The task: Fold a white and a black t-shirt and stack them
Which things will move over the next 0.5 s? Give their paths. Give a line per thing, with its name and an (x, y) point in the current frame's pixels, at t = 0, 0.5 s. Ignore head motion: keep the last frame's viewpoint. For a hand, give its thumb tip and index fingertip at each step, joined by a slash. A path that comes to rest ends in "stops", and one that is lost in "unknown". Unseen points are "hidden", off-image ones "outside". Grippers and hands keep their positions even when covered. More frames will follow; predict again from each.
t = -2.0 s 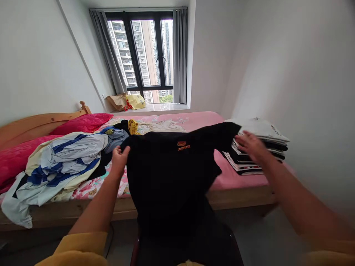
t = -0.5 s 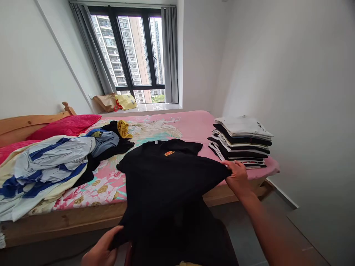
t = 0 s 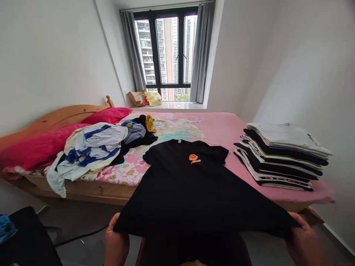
right hand: (279, 219)/(282, 215) (297, 236)/(299, 231)

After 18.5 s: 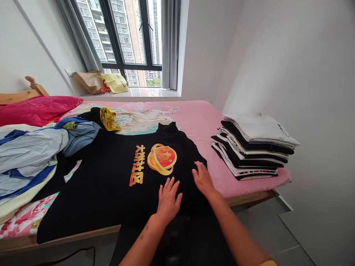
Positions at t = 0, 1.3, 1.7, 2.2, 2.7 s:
black t-shirt with orange logo: (125, 179) (134, 179) (129, 181) (128, 187) (124, 189)
left hand: (179, 194)/(181, 182) (53, 234)/(47, 235) (48, 233)/(46, 236) (45, 238)/(39, 242) (39, 243)/(28, 251)
right hand: (194, 170)/(194, 163) (208, 194)/(213, 186) (201, 212)/(203, 207) (198, 221)/(194, 216) (204, 234)/(199, 234)

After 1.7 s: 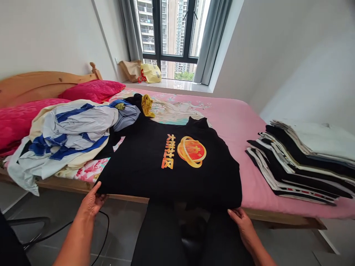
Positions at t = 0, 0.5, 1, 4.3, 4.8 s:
black t-shirt with orange logo: (166, 161) (166, 165) (166, 166) (170, 145) (181, 158)
left hand: (104, 183)/(103, 185) (103, 185)/(99, 187) (101, 188)/(94, 191) (111, 159)/(109, 158) (119, 179)/(112, 186)
right hand: (229, 210)/(230, 206) (227, 217)/(221, 211) (235, 230)/(228, 228) (232, 171)/(233, 173) (254, 180)/(254, 187)

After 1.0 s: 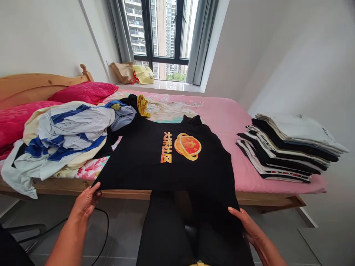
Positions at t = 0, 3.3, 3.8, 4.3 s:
black t-shirt with orange logo: (165, 157) (167, 140) (178, 151) (176, 151)
left hand: (103, 184)/(96, 187) (111, 157)/(108, 157) (120, 175)/(113, 182) (125, 163)/(124, 158)
right hand: (229, 207)/(223, 208) (224, 161)/(225, 163) (243, 167)/(244, 173) (230, 156)/(229, 156)

